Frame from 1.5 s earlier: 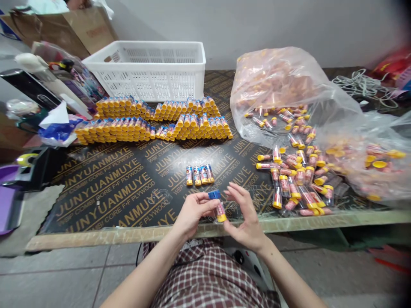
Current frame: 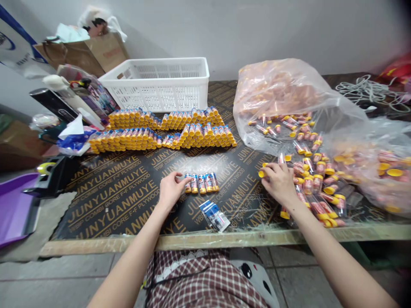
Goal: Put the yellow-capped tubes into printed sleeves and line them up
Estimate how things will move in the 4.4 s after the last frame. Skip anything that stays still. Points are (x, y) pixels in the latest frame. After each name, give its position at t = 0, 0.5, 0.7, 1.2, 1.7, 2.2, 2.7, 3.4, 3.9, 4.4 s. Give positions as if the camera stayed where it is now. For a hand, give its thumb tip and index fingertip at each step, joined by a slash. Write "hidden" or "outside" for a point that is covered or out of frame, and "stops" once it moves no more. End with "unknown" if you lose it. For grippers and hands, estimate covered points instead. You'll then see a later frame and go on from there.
yellow-capped clear tube: (267, 174) (238, 201) (236, 204) (235, 204) (233, 207) (231, 206) (219, 208) (228, 225) (227, 225) (181, 184)
blue printed sleeve: (215, 215) (218, 216) (217, 215) (207, 200) (206, 194) (206, 198) (207, 198) (227, 221) (227, 220) (179, 182)
left hand: (193, 179)/(187, 181) (212, 210)/(210, 212) (212, 211)/(209, 212) (212, 202)/(202, 194) (208, 195)/(205, 192) (204, 190)/(203, 194) (215, 197)/(212, 193) (234, 219)/(231, 217) (234, 221)/(233, 217) (188, 181)/(180, 184)
right hand: (264, 176)/(260, 172) (241, 205)/(242, 197) (241, 209)/(241, 202) (245, 216)/(244, 209) (243, 222)/(241, 214) (241, 224)/(239, 213) (236, 224)/(227, 216) (236, 238)/(227, 203) (234, 239)/(228, 202) (246, 212)/(244, 195)

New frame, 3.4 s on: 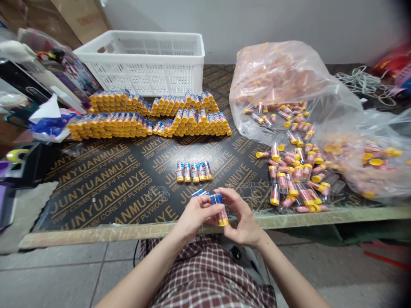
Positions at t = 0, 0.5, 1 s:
yellow-capped clear tube: (220, 212) (220, 212) (171, 172)
blue printed sleeve: (219, 208) (219, 207) (171, 171)
left hand: (226, 207)/(223, 205) (227, 208)/(225, 204) (181, 169)/(172, 173)
right hand: (228, 224)/(220, 191) (226, 225)/(221, 190) (238, 199)/(237, 183)

